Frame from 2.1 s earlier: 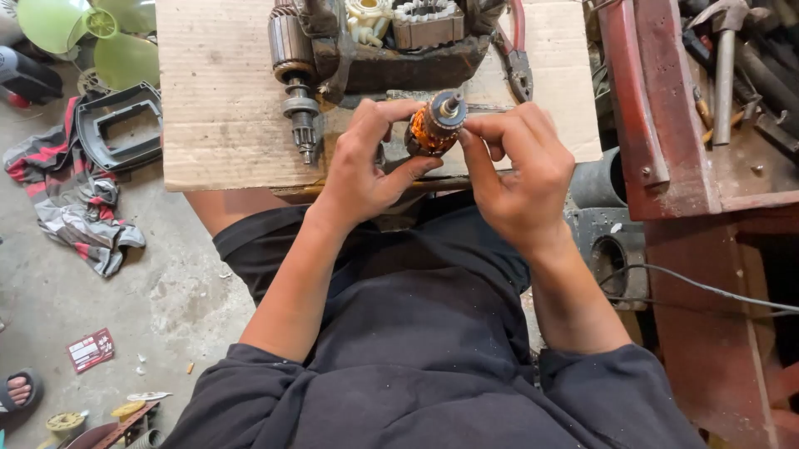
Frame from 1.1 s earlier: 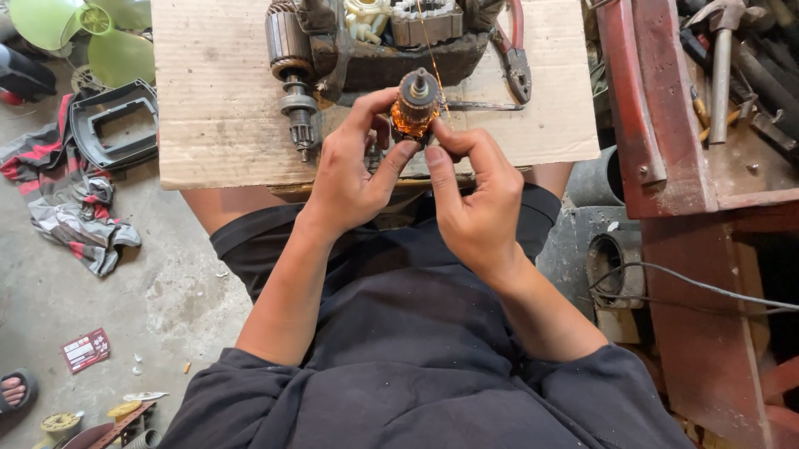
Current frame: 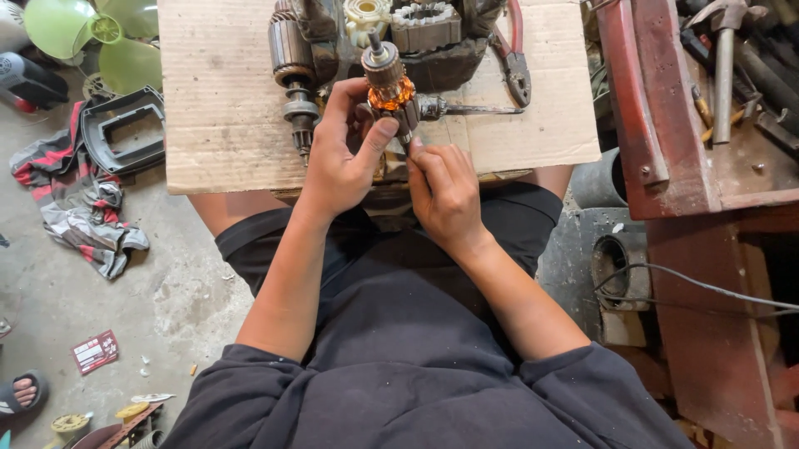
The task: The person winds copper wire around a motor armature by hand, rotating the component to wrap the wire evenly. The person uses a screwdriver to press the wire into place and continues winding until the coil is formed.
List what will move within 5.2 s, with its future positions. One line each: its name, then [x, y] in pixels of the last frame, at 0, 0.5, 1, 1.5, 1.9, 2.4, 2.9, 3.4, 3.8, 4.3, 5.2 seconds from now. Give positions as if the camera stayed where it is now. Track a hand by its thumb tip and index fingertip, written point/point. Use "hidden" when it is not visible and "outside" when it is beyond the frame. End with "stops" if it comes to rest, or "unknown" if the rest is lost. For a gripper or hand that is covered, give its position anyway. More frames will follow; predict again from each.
motor armature with bright copper windings: [392, 96] [383, 99] [400, 131] [402, 142] [408, 140] [419, 132] [416, 126] [405, 107] [420, 120] [424, 124] [410, 117]
thin copper wire strand: hidden hidden hidden [475, 69] [478, 60] [456, 66] [435, 71] [434, 80] [413, 72] [413, 81] [441, 78]
left hand: [391, 119]/[379, 95] [385, 121]/[383, 81] [395, 157]/[411, 104] [394, 168]/[417, 118] [402, 166]/[422, 117] [426, 162]/[415, 110] [428, 162]/[410, 102] [402, 133]/[396, 89] [394, 132]/[399, 112] [403, 148]/[402, 116] [428, 155]/[406, 108]
right hand: [410, 157]/[412, 163] [406, 159]/[408, 158] [441, 129]/[437, 116] [439, 138]/[440, 127] [448, 129]/[450, 121] [450, 120]/[451, 120] [435, 139]/[438, 135] [428, 137]/[427, 124] [399, 170]/[398, 156] [434, 161]/[430, 151] [440, 155]/[435, 148]

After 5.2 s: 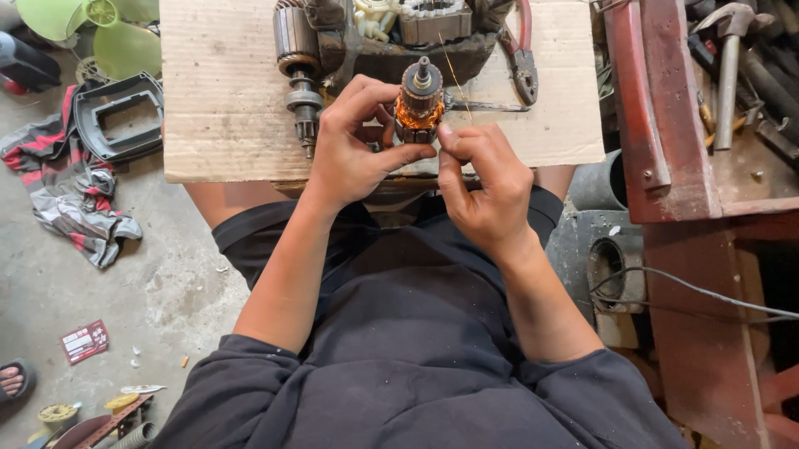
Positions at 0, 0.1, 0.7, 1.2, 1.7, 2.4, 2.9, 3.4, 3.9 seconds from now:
motor armature with bright copper windings: [418, 109] [419, 108] [393, 83] [386, 93] [402, 101] [408, 111] [423, 120] [435, 108] [435, 105]
thin copper wire strand: [452, 70] [454, 72] hidden hidden hidden hidden [479, 25] [449, 46] [442, 36]
left hand: [435, 149]/[414, 100] [434, 148]/[416, 98] [397, 104]/[391, 71] [384, 115]/[386, 75] [406, 132]/[401, 80] [410, 141]/[403, 100] [423, 153]/[411, 105] [451, 150]/[421, 90] [421, 139]/[427, 78]
right hand: [448, 148]/[443, 142] [446, 149]/[443, 149] [417, 147]/[417, 149] [414, 150]/[415, 142] [427, 144]/[432, 146] [443, 126]/[449, 123] [459, 111]/[471, 100] [460, 111]/[458, 115] [462, 119]/[459, 113]

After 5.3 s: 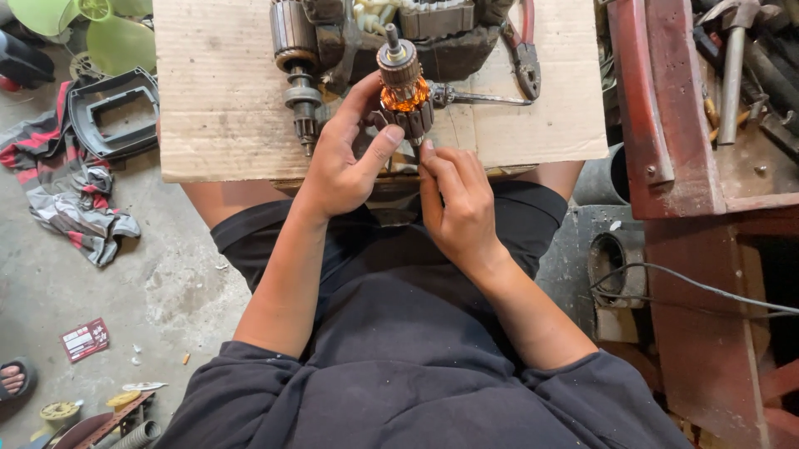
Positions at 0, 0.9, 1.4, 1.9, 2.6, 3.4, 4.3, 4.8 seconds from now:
motor armature with bright copper windings: [404, 94] [402, 114] [405, 123] [419, 127] [433, 117] [405, 95] [424, 81] [423, 71]
left hand: [395, 127]/[393, 72] [390, 136]/[413, 91] [398, 146]/[419, 100] [414, 157]/[423, 111] [418, 148]/[406, 86] [417, 115]/[405, 76] [431, 118]/[416, 49] [431, 116]/[408, 45]
right hand: [425, 164]/[422, 160] [438, 147]/[437, 143] [447, 124]/[456, 117] [457, 122]/[467, 109] [449, 92]/[446, 95] [441, 91]/[446, 101] [437, 141]/[442, 127] [448, 144]/[434, 142]

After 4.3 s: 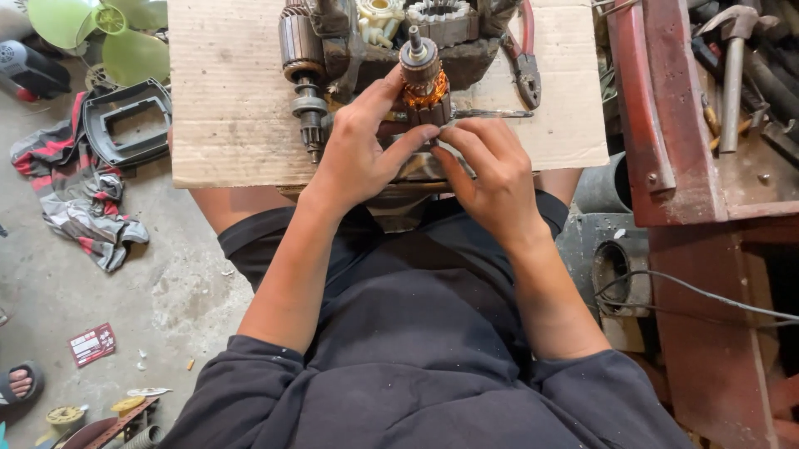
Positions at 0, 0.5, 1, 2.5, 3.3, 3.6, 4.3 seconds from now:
motor armature with bright copper windings: [426, 90] [425, 81] [442, 106] [457, 124] [448, 113] [434, 110] [455, 84]
thin copper wire strand: hidden hidden hidden [475, 61] [450, 56] hidden hidden
left hand: [433, 125]/[418, 60] [433, 124]/[411, 55] [441, 136]/[438, 69] [461, 155]/[449, 97] [445, 141]/[448, 90] [440, 139]/[428, 92] [433, 123]/[434, 67]
right hand: [439, 147]/[444, 134] [450, 151]/[436, 148] [465, 134]/[464, 130] [492, 127]/[494, 125] [470, 134]/[470, 114] [460, 154]/[457, 141] [468, 132]/[469, 129]

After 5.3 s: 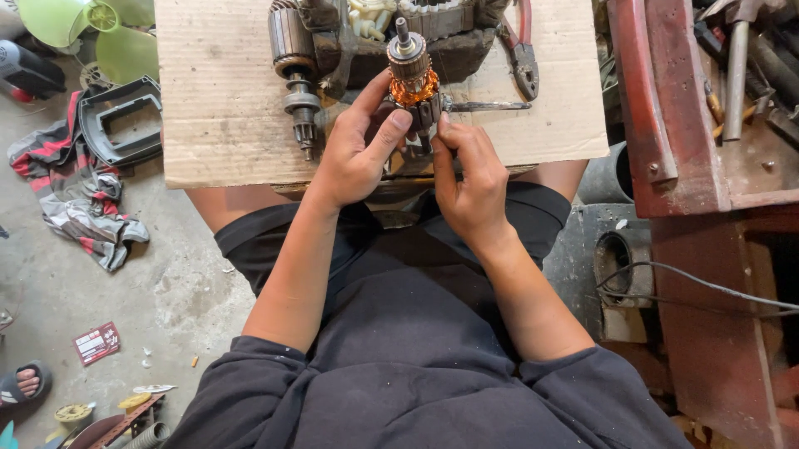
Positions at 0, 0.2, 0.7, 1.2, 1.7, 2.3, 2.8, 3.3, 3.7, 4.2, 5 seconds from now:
motor armature with bright copper windings: [413, 85] [416, 86] [410, 85] [403, 81] [385, 99] [411, 96] [434, 99] [435, 102] [438, 107] [445, 108] [456, 122]
thin copper wire strand: hidden hidden hidden hidden hidden hidden [470, 43] [491, 49] [509, 55] [481, 18] [467, 36]
left hand: [403, 114]/[406, 68] [406, 118]/[406, 70] [404, 116]/[405, 68] [386, 105]/[396, 63] [404, 126]/[382, 54] [404, 117]/[418, 65] [436, 133]/[431, 70] [439, 138]/[433, 72] [439, 142]/[437, 80] [446, 146]/[441, 78] [465, 159]/[447, 93]
right hand: [440, 140]/[437, 134] [442, 142]/[436, 137] [436, 144]/[433, 140] [430, 150]/[425, 146] [419, 151]/[420, 145] [442, 130]/[442, 122] [465, 122]/[471, 116] [465, 126]/[471, 120] [476, 116]/[477, 112] [472, 109]/[486, 99] [491, 114]/[490, 114]

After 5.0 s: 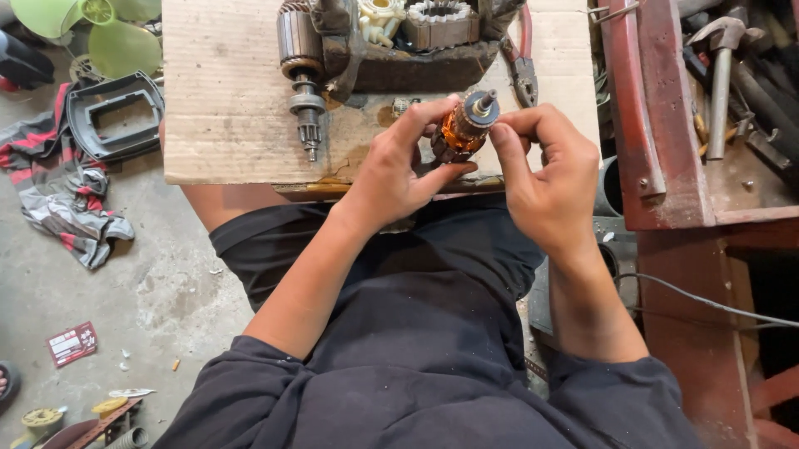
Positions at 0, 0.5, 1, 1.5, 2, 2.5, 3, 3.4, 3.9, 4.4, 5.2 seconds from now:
motor armature with bright copper windings: [462, 130] [472, 122] [440, 110] [431, 101] [420, 92] [402, 82] [422, 101] [431, 99] [416, 96] [419, 105] [435, 115]
thin copper wire strand: [479, 48] [471, 56] [455, 49] [462, 76] hidden hidden hidden hidden hidden [481, 59] [483, 37]
left hand: [469, 166]/[455, 102] [457, 160]/[453, 101] [447, 140]/[427, 92] [441, 136]/[414, 85] [428, 128]/[411, 72] [415, 119]/[392, 70] [432, 135]/[416, 87] [444, 135]/[418, 71] [423, 122]/[414, 75] [424, 136]/[415, 84] [444, 150]/[431, 92]
right hand: [498, 123]/[497, 124] [487, 137]/[502, 126] [468, 126]/[470, 109] [454, 143]/[455, 133] [441, 148]/[442, 144] [425, 145]/[424, 144] [435, 158]/[432, 159] [435, 160]/[432, 156] [421, 157]/[425, 156] [450, 127]/[460, 128] [468, 109]/[483, 108]

